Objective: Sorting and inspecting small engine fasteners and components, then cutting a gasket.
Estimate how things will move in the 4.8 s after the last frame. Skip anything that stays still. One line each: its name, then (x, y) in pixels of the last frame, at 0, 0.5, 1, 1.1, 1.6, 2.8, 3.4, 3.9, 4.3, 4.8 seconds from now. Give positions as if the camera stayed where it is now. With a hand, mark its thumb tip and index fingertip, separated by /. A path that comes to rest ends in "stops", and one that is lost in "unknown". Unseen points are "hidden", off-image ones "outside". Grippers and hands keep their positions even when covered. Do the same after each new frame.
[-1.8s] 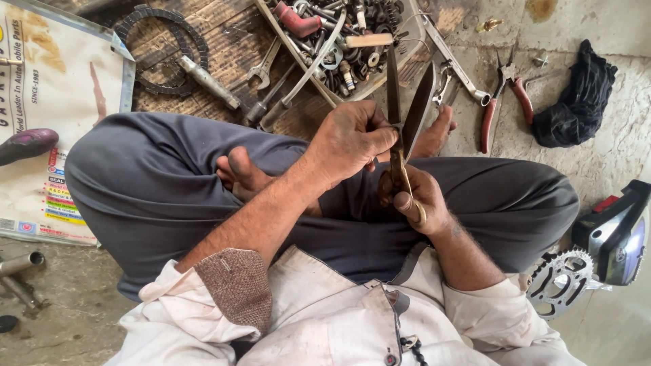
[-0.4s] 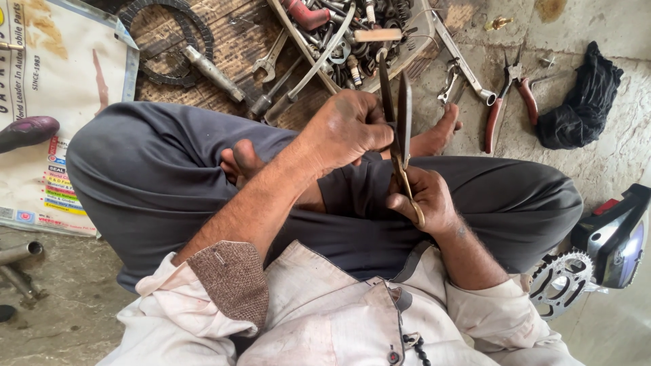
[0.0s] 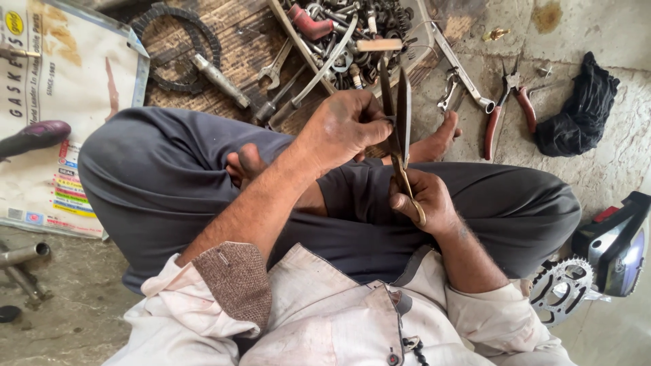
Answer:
large brass-handled scissors: (398, 147) (401, 148) (404, 151) (403, 152) (400, 153) (397, 156) (404, 151) (407, 153) stops
small dark ring gasket: (390, 121) (395, 117) (398, 130) (397, 129) (391, 130) (386, 135) (400, 132) stops
left hand: (388, 130)/(381, 132) (394, 121)/(391, 126) (402, 133)/(387, 142) (401, 132)/(385, 141) (393, 138)/(383, 141) (388, 144)/(375, 147) (399, 134)/(389, 142) (403, 137)/(386, 146) stops
right hand: (392, 203)/(395, 199) (388, 200)/(392, 194) (404, 205)/(391, 192) (400, 205)/(392, 193) (392, 207)/(398, 200) (385, 203)/(400, 205) (389, 199)/(387, 187) (408, 203)/(387, 188) (417, 208)/(381, 178) (414, 207)/(393, 198)

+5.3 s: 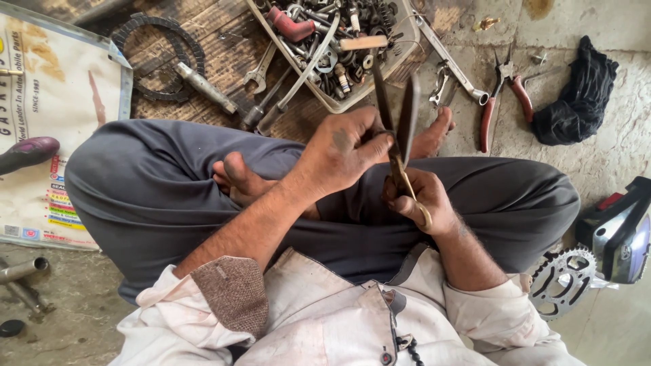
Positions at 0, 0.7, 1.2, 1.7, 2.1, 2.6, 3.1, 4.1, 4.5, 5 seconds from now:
large brass-handled scissors: (397, 153) (387, 124) (381, 124) (379, 122) (422, 70) (430, 83) (426, 77) (414, 64) (382, 76) (417, 83)
small dark ring gasket: (388, 133) (364, 98) (360, 96) (362, 101) (351, 66) (350, 77) (375, 113) (337, 81) (345, 80) (369, 123)
left hand: (391, 139)/(376, 143) (370, 103)/(354, 114) (363, 104)/(354, 114) (368, 107)/(350, 116) (359, 88)/(355, 97) (345, 80)/(351, 83) (373, 118)/(373, 115) (338, 88)/(339, 73) (351, 91)/(343, 58) (370, 132)/(365, 96)
right hand: (402, 206)/(391, 195) (391, 175)/(388, 167) (387, 178)/(384, 170) (397, 175)/(378, 167) (420, 130)/(404, 132) (399, 132)/(398, 132) (385, 126)/(389, 107) (384, 111)/(375, 112) (364, 138)/(360, 129) (377, 131)/(380, 120)

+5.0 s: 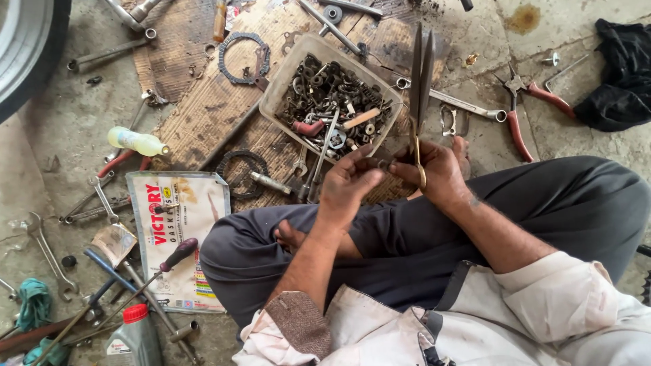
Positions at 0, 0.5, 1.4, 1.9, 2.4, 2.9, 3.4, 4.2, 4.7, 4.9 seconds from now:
large brass-handled scissors: (416, 120) (407, 128) (403, 126) (395, 159) (383, 162) (386, 162) (389, 164) (393, 166) stops
small dark ring gasket: (382, 165) (383, 172) (390, 174) (349, 149) (368, 146) (366, 149) (365, 149) (365, 154) stops
left hand: (377, 173)/(370, 147) (376, 173)/(375, 176) (385, 177)/(382, 179) (348, 152)/(352, 150) (367, 152)/(368, 156) (364, 154)/(366, 160) (364, 154)/(366, 157) (366, 157)/(362, 161) (363, 157)/(357, 164) (362, 161)/(357, 164)
right hand: (395, 168)/(397, 158) (393, 177)/(397, 162) (399, 175)/(403, 162) (396, 201)/(397, 185) (390, 206)/(382, 179) (390, 205)/(385, 181) (389, 206)/(388, 178) (394, 210)/(399, 189) stops

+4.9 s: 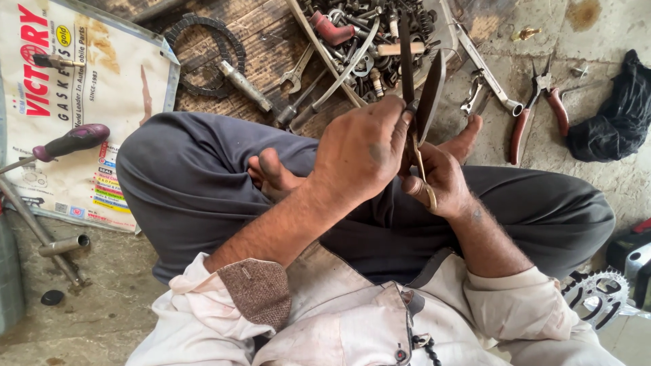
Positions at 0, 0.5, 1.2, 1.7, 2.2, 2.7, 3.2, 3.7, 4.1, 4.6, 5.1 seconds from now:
small dark ring gasket: (411, 110) (408, 108) hidden hidden hidden hidden hidden (400, 95) (401, 100) stops
left hand: (410, 116)/(399, 118) (403, 117)/(394, 117) (403, 118)/(395, 116) (406, 117)/(396, 114) (404, 113)/(394, 109) (399, 113)/(393, 102) (397, 110)/(394, 100) (402, 104)/(395, 106) (399, 103)/(390, 110) (401, 107)/(388, 114) (404, 112)/(392, 116)
right hand: (407, 189)/(400, 162) (412, 190)/(400, 168) (402, 188)/(399, 170) (399, 187)/(400, 168) (404, 186)/(411, 173) (402, 183)/(414, 172) (399, 183)/(411, 171) (404, 181)/(407, 168) (414, 178)/(403, 164) (399, 175)/(389, 157) (401, 180)/(410, 179)

